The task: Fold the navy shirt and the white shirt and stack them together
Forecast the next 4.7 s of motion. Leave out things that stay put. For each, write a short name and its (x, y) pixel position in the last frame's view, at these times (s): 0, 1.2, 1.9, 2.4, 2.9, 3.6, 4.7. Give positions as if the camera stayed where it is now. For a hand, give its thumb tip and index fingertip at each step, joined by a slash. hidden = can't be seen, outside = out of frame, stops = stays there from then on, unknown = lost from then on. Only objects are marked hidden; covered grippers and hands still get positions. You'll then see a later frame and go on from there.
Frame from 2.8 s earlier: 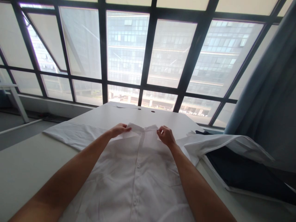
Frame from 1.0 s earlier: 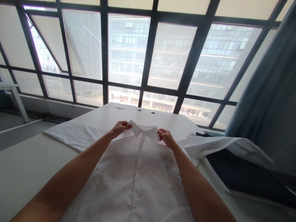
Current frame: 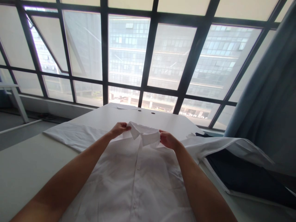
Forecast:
white button-up shirt: (138, 171) (140, 167) (139, 165) (138, 174) (135, 193) (132, 190) (141, 170)
left hand: (132, 128)/(130, 128) (128, 132)/(127, 128) (114, 127)/(114, 126) unknown
right hand: (159, 135)/(156, 134) (160, 131)/(162, 129) (166, 141)/(168, 138) (168, 146)/(171, 146) (179, 143)/(162, 149) (165, 217)/outside (165, 217)/(159, 193)

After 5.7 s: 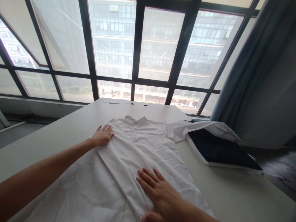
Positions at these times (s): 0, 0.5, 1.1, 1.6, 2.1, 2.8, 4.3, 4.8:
white button-up shirt: (129, 163) (132, 159) (133, 160) (131, 162) (132, 159) (123, 174) (129, 164) (129, 161)
left hand: (115, 134)/(114, 129) (130, 150)/(130, 140) (117, 127)/(116, 123) (111, 134)/(110, 129) (111, 135)/(111, 130) (104, 152)/(107, 154) (119, 195)/(132, 172) (126, 203)/(137, 175)
right hand: outside/(135, 179) (141, 206)/(135, 178) (139, 221)/(132, 185) (153, 168)/(150, 157) unknown

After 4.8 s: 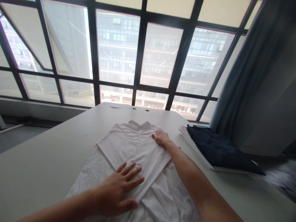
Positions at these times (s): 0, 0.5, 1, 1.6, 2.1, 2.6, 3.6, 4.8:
white button-up shirt: (135, 165) (136, 162) (137, 164) (143, 160) (151, 163) (159, 165) (151, 167) (150, 189)
left hand: (137, 207)/(146, 179) (133, 190)/(139, 163) (126, 172)/(129, 156) (108, 155)/(105, 147) (103, 177)/(92, 176) (121, 168)/(127, 159) (140, 179)/(142, 162) (139, 169)/(140, 156)
right hand: (153, 134)/(157, 130) (157, 130)/(161, 127) (147, 144)/(149, 138) (167, 154)/(169, 149) (190, 168)/(193, 165) (196, 171)/(193, 169) (172, 178)/(164, 169) (156, 221)/(150, 195)

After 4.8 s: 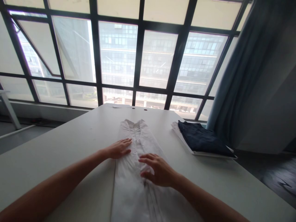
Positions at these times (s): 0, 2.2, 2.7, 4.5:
white button-up shirt: (139, 163) (141, 154) (140, 156) (138, 155)
left hand: (132, 151)/(134, 144) (156, 131)/(153, 127) (151, 140)/(149, 134) (131, 195)/(148, 181)
right hand: (139, 177)/(137, 164) (128, 183)/(126, 175) (143, 166)/(142, 152) (164, 153)/(158, 146)

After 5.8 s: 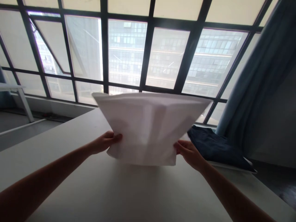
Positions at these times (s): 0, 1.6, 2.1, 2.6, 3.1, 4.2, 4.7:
white button-up shirt: (147, 131) (142, 145) (141, 147) (141, 147) (140, 148) (139, 153) (140, 158)
right hand: (174, 143)/(169, 149) (165, 145)/(166, 146) (164, 158)/(165, 153) (164, 156)/(167, 152) (165, 158)/(165, 153) (151, 155)/(149, 148) (157, 152)/(159, 144)

